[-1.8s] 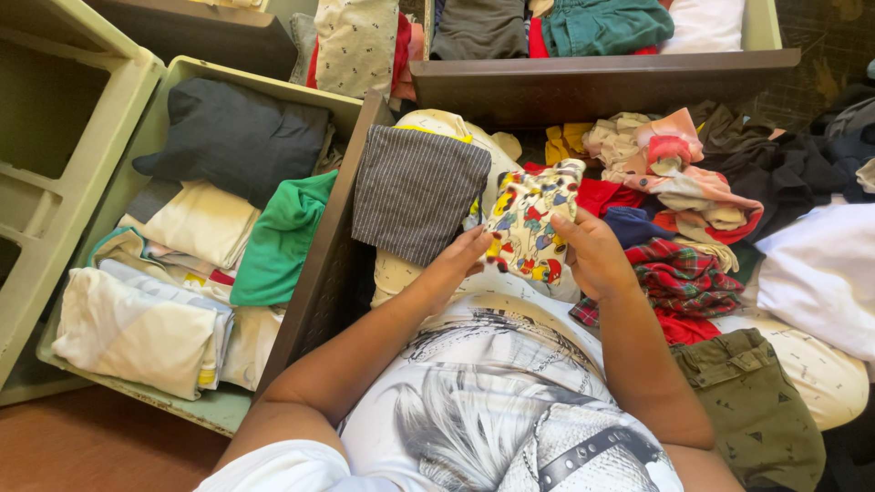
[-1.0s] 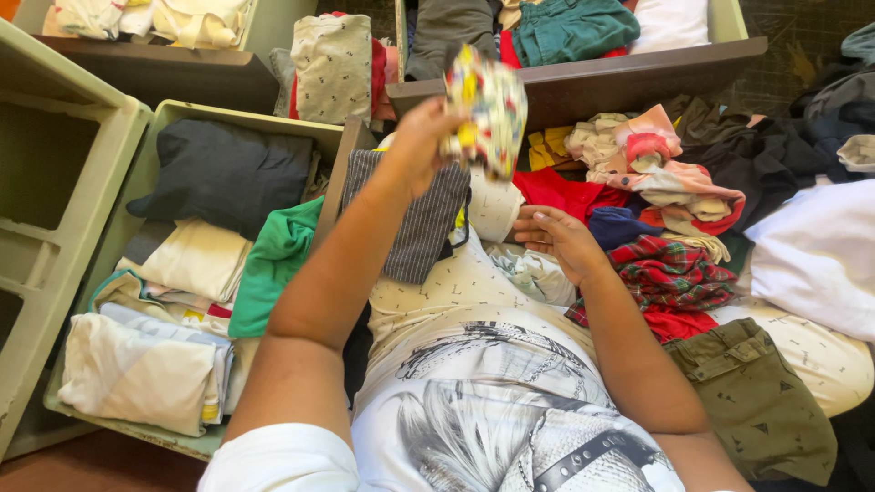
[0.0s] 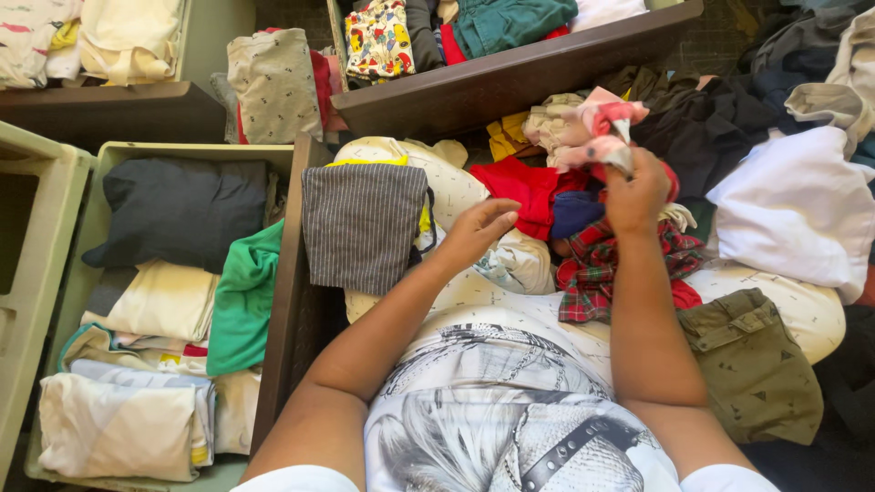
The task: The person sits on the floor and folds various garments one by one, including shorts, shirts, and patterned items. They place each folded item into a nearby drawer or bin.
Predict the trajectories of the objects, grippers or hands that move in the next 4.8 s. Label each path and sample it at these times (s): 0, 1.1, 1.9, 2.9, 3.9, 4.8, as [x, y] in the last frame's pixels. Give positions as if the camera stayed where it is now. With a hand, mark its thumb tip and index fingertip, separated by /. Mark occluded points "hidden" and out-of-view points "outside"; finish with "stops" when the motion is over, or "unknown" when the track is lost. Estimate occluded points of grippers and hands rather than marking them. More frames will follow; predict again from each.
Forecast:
pink, red and grey striped shirt: [606, 134] [398, 139] [601, 129] [593, 95] [495, 179] [508, 113]
left hand: [510, 207]/[517, 199] [237, 88]/[306, 88] [403, 125]/[411, 90] [575, 44]/outside [593, 98]/[546, 84] [310, 85]/[317, 53]
right hand: [603, 163]/[609, 158] [593, 130]/[579, 134] outside/[777, 5] [566, 63]/outside [538, 196]/[575, 140] [710, 202]/[705, 181]

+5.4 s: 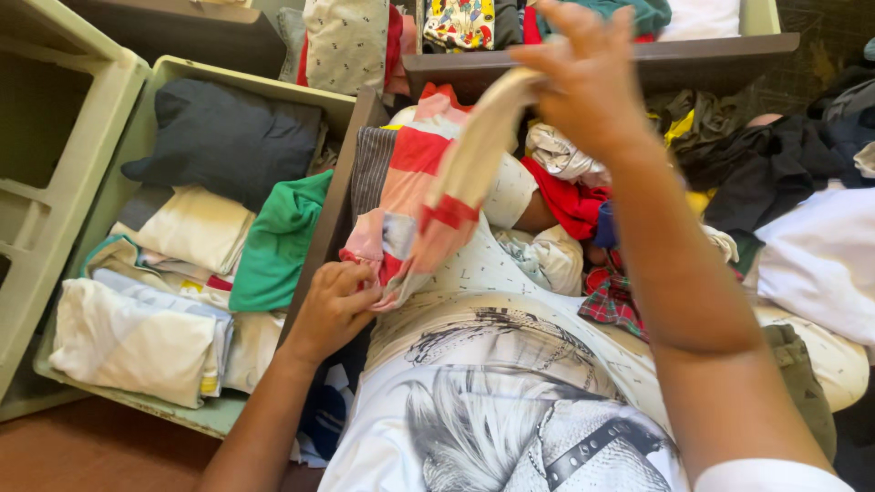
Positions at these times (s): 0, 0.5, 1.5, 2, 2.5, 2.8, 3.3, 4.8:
pink, red and grey striped shirt: [431, 191] [432, 177] [682, 112] [553, 22] [422, 214] [430, 215] [454, 202] [480, 134]
left hand: [380, 311]/[380, 296] [389, 260]/[378, 263] outside/[601, 8] [429, 3]/outside [375, 243]/[359, 222] [426, 227]/[408, 182] [459, 251]/[465, 225] [446, 121]/[458, 113]
right hand: [537, 92]/[527, 65] [436, 268]/[414, 217] outside [657, 39]/[628, 9] [468, 292]/[482, 289] [466, 270]/[466, 273] [474, 283]/[483, 246] [507, 218]/[492, 188]

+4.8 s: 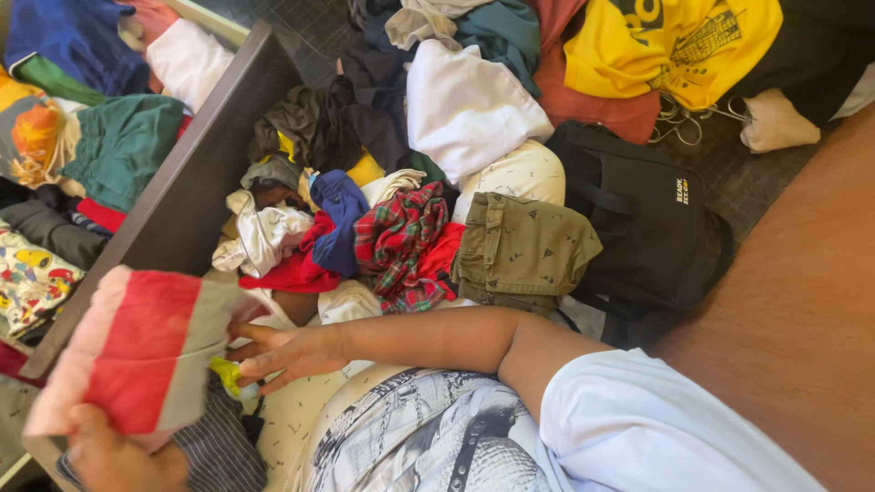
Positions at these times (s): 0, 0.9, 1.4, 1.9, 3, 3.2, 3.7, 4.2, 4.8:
pink, red and grey striped shirt: [137, 353] [281, 308] [300, 326] [310, 311] outside outside outside outside outside
left hand: [76, 405]/[93, 365] [276, 360]/[209, 351] [275, 367]/[307, 333] [321, 354]/[315, 337] outside outside outside outside [85, 289]/[51, 282]
right hand: [251, 366]/[225, 345] [288, 321]/[271, 303] [306, 318]/[287, 313] [307, 286]/[295, 275] [271, 254]/[263, 268] [281, 257]/[273, 269] [312, 263]/[307, 275] [299, 263]/[293, 272] [269, 235]/[268, 196]

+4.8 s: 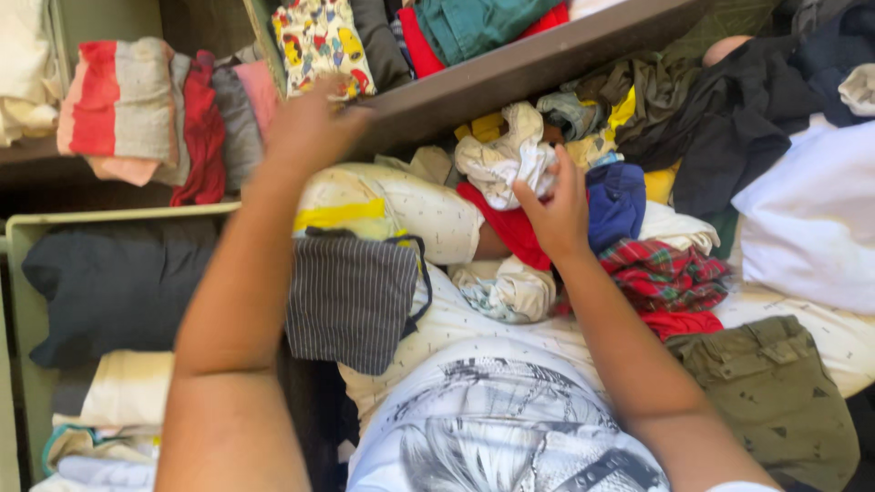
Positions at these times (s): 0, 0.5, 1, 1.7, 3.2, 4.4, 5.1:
white printed shorts: [506, 159] [530, 160] [506, 206] [598, 300] [343, 285] hidden outside
left hand: [359, 124]/[336, 93] [502, 137]/[490, 92] [429, 140]/[433, 58] [502, 338]/[416, 124] [311, 375]/[282, 333] unknown
right hand: [523, 193]/[556, 160] [592, 198]/[572, 171] [645, 202]/[647, 128] [813, 315]/[845, 170] [395, 293]/[383, 274] [575, 203]/[554, 195] [517, 25]/outside

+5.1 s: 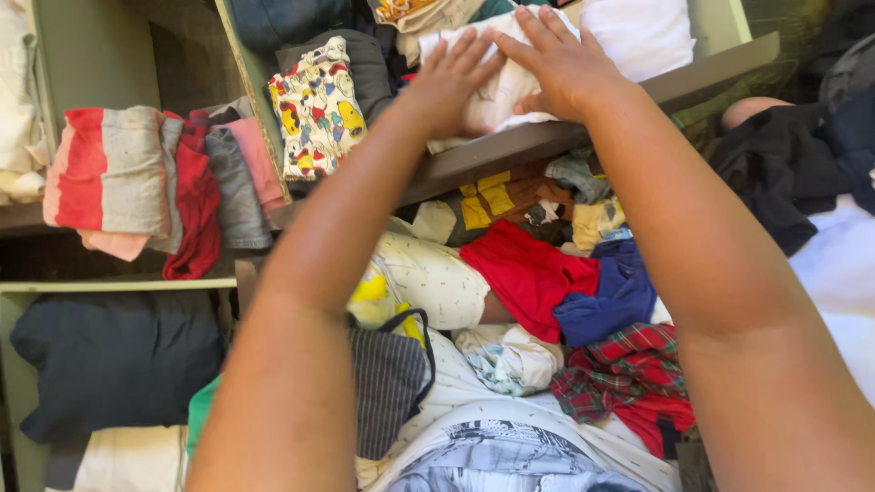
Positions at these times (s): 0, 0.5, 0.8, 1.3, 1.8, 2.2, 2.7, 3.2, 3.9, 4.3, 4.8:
white printed shorts: [503, 79] [490, 87] [483, 129] stops
brown shorts with yellow trim: [506, 195] [506, 195] [506, 195] [541, 234] [623, 256] [563, 263] [581, 277] [607, 274] [573, 303] [537, 307] [457, 312]
left hand: [487, 136]/[507, 48] [483, 145]/[499, 60] [496, 129]/[492, 64] [534, 278]/[529, 224] [534, 272]/[532, 232] [529, 295]/[529, 264] [553, 326]/[560, 290] [519, 307]/[535, 277] [545, 358]/[509, 240] [502, 298]/[491, 235] [438, 318]/[397, 257]
right hand: [520, 118]/[490, 31] [495, 124]/[489, 41] [529, 204]/[533, 188] [591, 235]/[585, 226] [755, 285]/[738, 269] [631, 288]/[642, 249] [626, 325]/[649, 313] [663, 293]/[693, 296] [621, 344]/[634, 314] [620, 280]/[616, 233] [513, 374]/[552, 271]

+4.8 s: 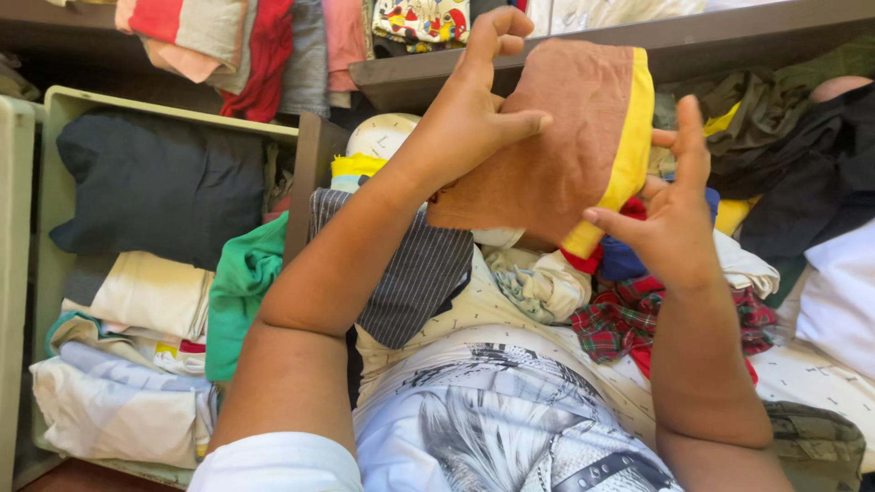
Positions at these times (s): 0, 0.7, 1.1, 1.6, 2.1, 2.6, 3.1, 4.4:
brown shorts with yellow trim: [554, 144] [416, 271] [378, 259] [395, 194] [372, 215] stops
plain red garment: [602, 239] [602, 239] [602, 239] [602, 239] [696, 100] [538, 175] [477, 170] [557, 206]
left hand: [547, 123]/[536, 29] [343, 290]/[334, 246] [352, 255]/[334, 211] [423, 188]/[393, 133] [491, 219]/[481, 151] [501, 177]/[537, 171] [469, 165]/[513, 168] [500, 192]/[514, 164]
right hand: [594, 217]/[688, 104] [469, 215]/[464, 173] [397, 252]/[400, 202] [497, 137]/[514, 107] [737, 147]/[720, 124] [567, 340]/[582, 258] [582, 219]/[607, 156] [621, 190]/[609, 148]

